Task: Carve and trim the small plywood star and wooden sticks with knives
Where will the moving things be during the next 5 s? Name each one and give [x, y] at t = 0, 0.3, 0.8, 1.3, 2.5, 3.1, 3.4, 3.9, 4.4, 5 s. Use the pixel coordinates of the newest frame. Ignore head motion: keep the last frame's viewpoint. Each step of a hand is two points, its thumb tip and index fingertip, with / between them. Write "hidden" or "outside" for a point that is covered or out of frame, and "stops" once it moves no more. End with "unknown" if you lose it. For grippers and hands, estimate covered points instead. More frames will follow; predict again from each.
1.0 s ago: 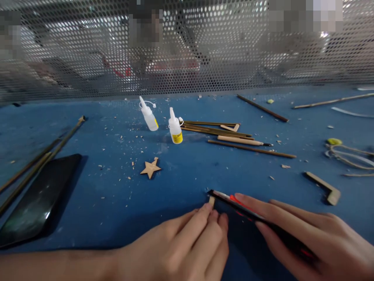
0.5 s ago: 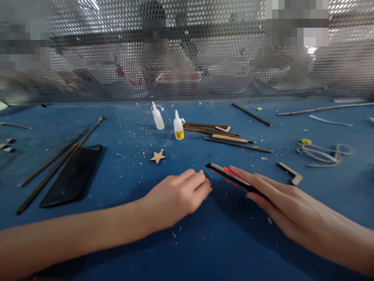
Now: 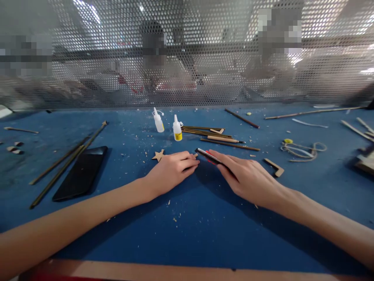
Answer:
orange and black utility knife: [217, 162] [218, 162] [218, 162] [219, 161] [212, 160] [210, 161] [212, 162] [210, 161] [214, 163] [224, 155]
left hand: [197, 166]/[201, 164] [197, 164]/[200, 162] [196, 164]/[200, 162] [197, 163]/[200, 161] [195, 164]/[197, 164] [196, 164]/[196, 165] [194, 164]/[196, 165] [196, 163]/[197, 164] [197, 162]/[198, 163] [201, 160]/[199, 147]
right hand: [222, 165]/[209, 149] [223, 167]/[210, 152] [222, 168]/[210, 151] [222, 167]/[210, 150] [219, 170]/[206, 151] [219, 171]/[205, 152] [223, 172]/[207, 154] [221, 171]/[206, 152] [225, 173]/[210, 155] [225, 162]/[216, 145]

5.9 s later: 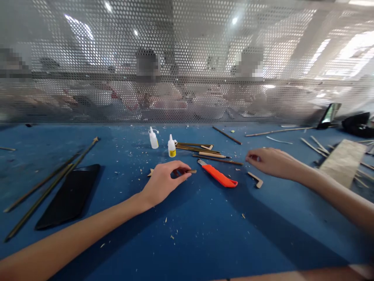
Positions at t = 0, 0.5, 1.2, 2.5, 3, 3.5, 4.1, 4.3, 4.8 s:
wooden-handled carving knife: [214, 155] [214, 155] [213, 155] [228, 167] [220, 175] [227, 172] [227, 171] [228, 169] [227, 176]
left hand: [191, 173]/[191, 170] [191, 174]/[192, 171] [190, 175]/[192, 171] [195, 178]/[195, 170] [194, 180]/[195, 177] [191, 172]/[192, 173] [192, 172]/[195, 167] [195, 182]/[194, 172] [191, 177]/[194, 174]

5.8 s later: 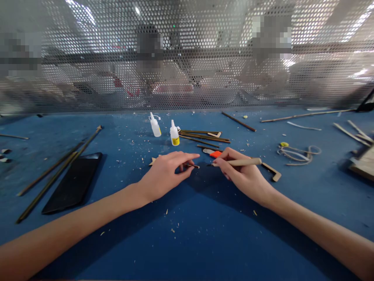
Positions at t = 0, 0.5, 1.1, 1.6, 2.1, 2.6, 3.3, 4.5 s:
small L-shaped plywood piece: [195, 166] [196, 175] [200, 175] [199, 177] [198, 161] [197, 160] [195, 158] [195, 162]
wooden-handled carving knife: [235, 163] [232, 169] [226, 146] [209, 156] [230, 132] [233, 157] [223, 148] [226, 152]
left hand: [193, 168]/[201, 159] [198, 175]/[200, 169] [201, 176]/[198, 174] [200, 177]/[198, 174] [200, 162]/[198, 161] [197, 160]/[196, 158] [195, 158]/[195, 155] [196, 161]/[197, 159]
right hand: [217, 159]/[220, 167] [214, 167]/[218, 175] [215, 127]/[223, 146] [198, 132]/[216, 149] [223, 121]/[217, 126] [210, 157]/[213, 158] [207, 152]/[208, 155] [209, 147]/[210, 158]

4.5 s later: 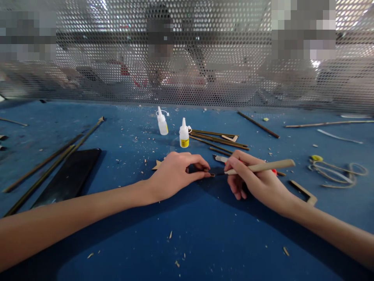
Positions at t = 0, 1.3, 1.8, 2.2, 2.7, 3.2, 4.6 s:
wooden-handled carving knife: [254, 169] [237, 163] [248, 164] [245, 162] [238, 163] [244, 165] [242, 164]
left hand: [210, 174]/[210, 171] [212, 178]/[210, 176] stops
right hand: [230, 160]/[229, 173] [219, 159]/[230, 175] [226, 157]/[229, 172] [223, 158]/[227, 173] [219, 159]/[229, 174] stops

